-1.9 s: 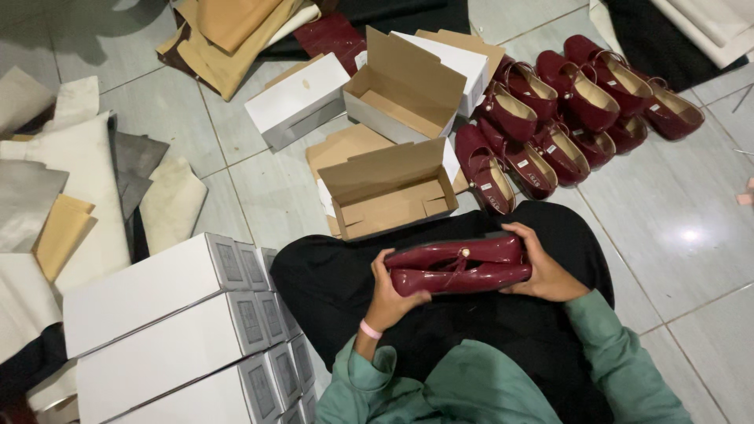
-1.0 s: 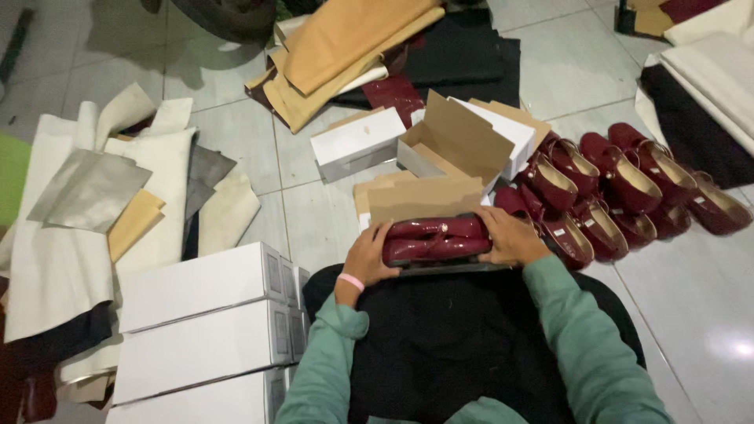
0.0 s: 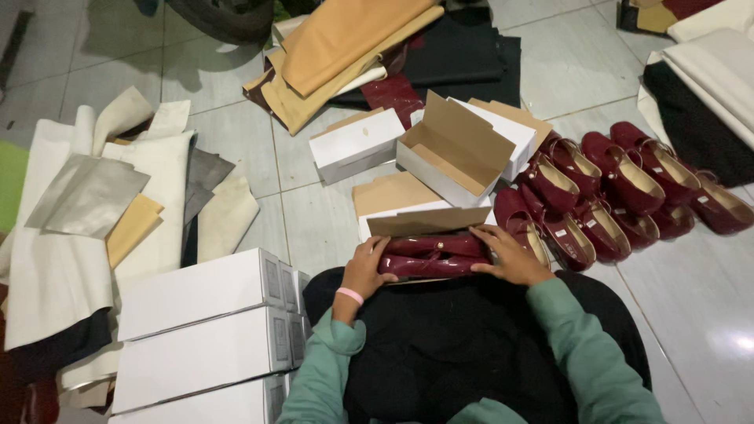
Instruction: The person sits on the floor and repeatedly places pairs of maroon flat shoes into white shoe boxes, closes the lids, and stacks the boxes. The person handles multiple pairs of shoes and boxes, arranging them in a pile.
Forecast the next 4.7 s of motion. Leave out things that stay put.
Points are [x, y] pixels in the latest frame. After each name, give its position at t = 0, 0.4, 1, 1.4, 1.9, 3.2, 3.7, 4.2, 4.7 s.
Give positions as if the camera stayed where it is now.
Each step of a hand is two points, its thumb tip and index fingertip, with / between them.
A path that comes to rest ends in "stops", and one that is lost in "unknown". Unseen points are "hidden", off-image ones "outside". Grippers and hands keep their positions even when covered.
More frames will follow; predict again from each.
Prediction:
white cardboard shoe box: [431, 244] [433, 252] [433, 239] [431, 232] [432, 236] [427, 241] [430, 244] [423, 232] [422, 223]
left hand: [395, 281]/[388, 241] [397, 281]/[388, 246] [377, 255]/[373, 230] [388, 259]/[379, 228] [399, 260]/[381, 228] [397, 258]/[363, 222] [407, 266]/[414, 250] [402, 259]/[411, 248] [402, 260]/[409, 251]
right hand: [473, 269]/[471, 230] [471, 270]/[469, 236] [485, 246]/[484, 218] [479, 255]/[478, 220] [471, 260]/[478, 221] [442, 258]/[420, 243] [468, 263]/[428, 242] [470, 258]/[440, 242] [468, 264]/[442, 246]

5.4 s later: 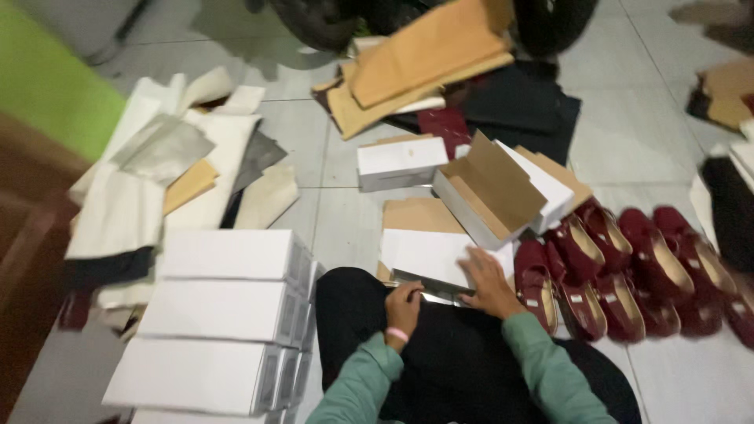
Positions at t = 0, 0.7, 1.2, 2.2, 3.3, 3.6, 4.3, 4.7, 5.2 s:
white cardboard shoe box: [441, 264] [251, 413] outside hidden hidden hidden [243, 374] stops
white cardboard shoe box: [487, 192] [459, 204] [446, 224] [468, 256] [486, 252] stops
pair of maroon flat shoes: hidden hidden hidden outside [678, 394] [545, 322] [511, 388] [509, 406] [521, 388]
left hand: [419, 289]/[419, 284] [253, 423]/[211, 407] outside [463, 290]/[477, 277] outside/[561, 359] [506, 367]/[497, 335] [456, 372]/[470, 343] [461, 392]/[483, 368] outside/[479, 352]
right hand: [462, 297]/[458, 260] [435, 250]/[450, 212] [469, 267]/[463, 253] outside [678, 405]/[687, 421] [549, 361]/[571, 348] outside/[549, 389] outside/[552, 358] [553, 420]/[556, 340]

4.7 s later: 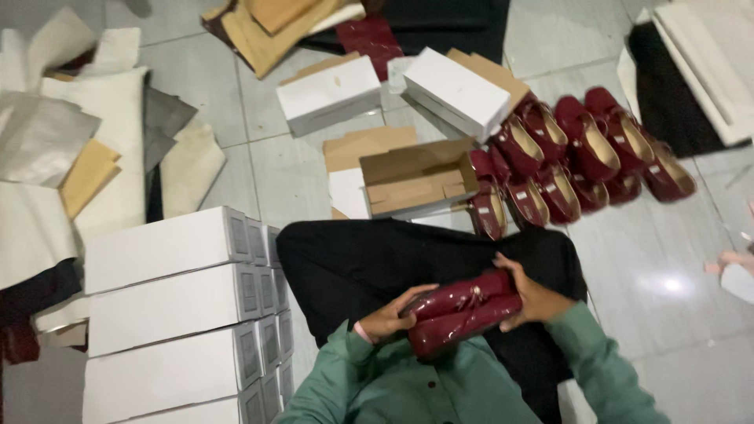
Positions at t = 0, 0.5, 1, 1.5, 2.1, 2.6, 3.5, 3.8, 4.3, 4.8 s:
pair of maroon flat shoes: [464, 313] [469, 298] [455, 259] [439, 205] [418, 182] [417, 184] [411, 191] stops
left hand: [417, 317]/[435, 288] [439, 349]/[427, 277] [415, 297]/[400, 240] [398, 240]/[384, 188] [387, 220]/[366, 174] [381, 207]/[375, 174] [367, 203]/[363, 175] [371, 205]/[364, 177] stops
right hand: [504, 329]/[496, 260] [502, 315]/[496, 245] [499, 278]/[510, 212] [486, 221]/[493, 160] [456, 199]/[459, 148] [455, 185]/[455, 151] [467, 207]/[468, 173] [460, 206]/[457, 173] [442, 196]/[450, 173] [389, 159]/[387, 117]

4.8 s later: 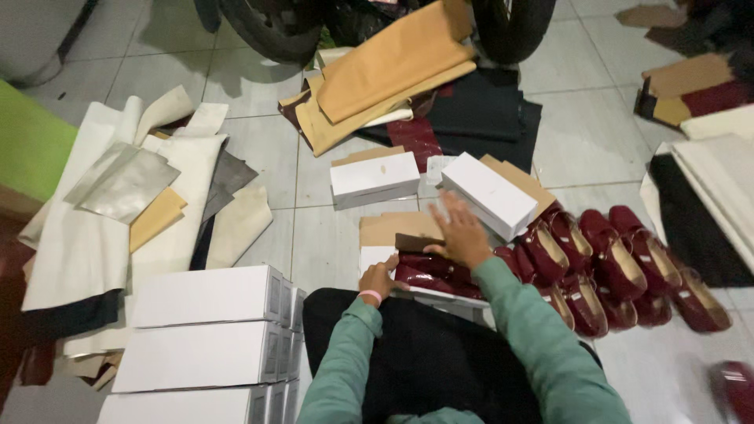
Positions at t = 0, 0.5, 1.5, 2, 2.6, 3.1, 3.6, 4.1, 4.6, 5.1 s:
white cardboard shoe box: [442, 274] [440, 273] [438, 270] [436, 271] [444, 273] [445, 272] [370, 276] [184, 296] stops
white cardboard shoe box: [389, 241] [389, 241] [389, 241] [389, 241] [389, 241] [389, 241] [389, 241] [389, 241] [389, 241] [426, 269]
left hand: [408, 290]/[397, 259] [408, 290]/[383, 256] [408, 292]/[424, 284] [417, 295]/[422, 286] [413, 293]/[427, 285] [425, 308]/[429, 303] [394, 295]/[350, 291] [168, 303]/[168, 314] [276, 311]/[258, 312] [386, 294]/[409, 281]
right hand: [430, 248]/[434, 211] [452, 301]/[434, 279] [478, 309]/[450, 287] [466, 307]/[447, 286] [472, 303]/[453, 284] [463, 309]/[453, 278] [398, 322]/[399, 267] [413, 372]/[412, 352] [437, 371]/[436, 360] [470, 409]/[468, 416]

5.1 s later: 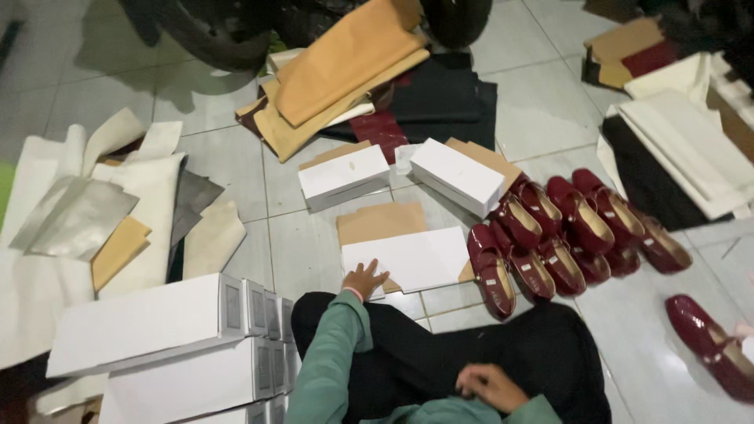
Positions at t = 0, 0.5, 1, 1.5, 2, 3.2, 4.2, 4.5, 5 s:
white cardboard shoe box: [404, 258] [434, 247] [445, 262] [440, 266] [454, 261] [449, 256] [451, 256] [441, 251] [441, 251]
pair of maroon flat shoes: [709, 339] [709, 339] [709, 339] [709, 339] [709, 339] [709, 339] [709, 339] [725, 367] [697, 353]
left hand: [369, 288]/[389, 272] [397, 292]/[399, 274] [394, 266]/[384, 249] [393, 280]/[392, 254] [414, 271]/[422, 265] [427, 269]/[415, 258] [393, 224]/[390, 232] [402, 236]/[394, 242] [453, 281]/[450, 274]
right hand: [460, 383]/[460, 391] [458, 319]/[455, 291] [446, 281]/[456, 273] [431, 281]/[440, 265] [458, 261]/[463, 261] [473, 262]/[487, 239] [572, 287]/[576, 279] [657, 329]/[720, 348] [643, 326]/[658, 336]

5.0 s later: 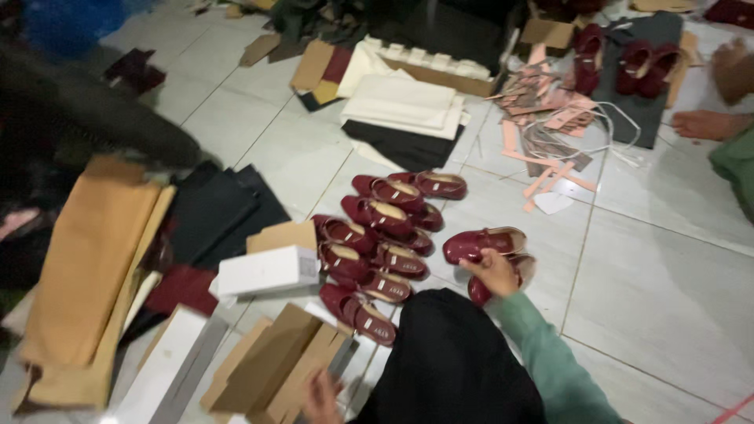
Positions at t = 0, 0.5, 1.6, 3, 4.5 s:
pair of maroon flat shoes: [490, 261] [367, 343] [407, 382] [413, 380] [271, 384]
left hand: [322, 364]/[320, 356] [360, 370]/[326, 339] outside/[382, 363] outside/[374, 384] [283, 423]/[235, 388]
right hand: [460, 263]/[476, 257] [446, 388]/[420, 334] [452, 377]/[428, 318] [464, 366]/[425, 302] [334, 343]/[297, 311]

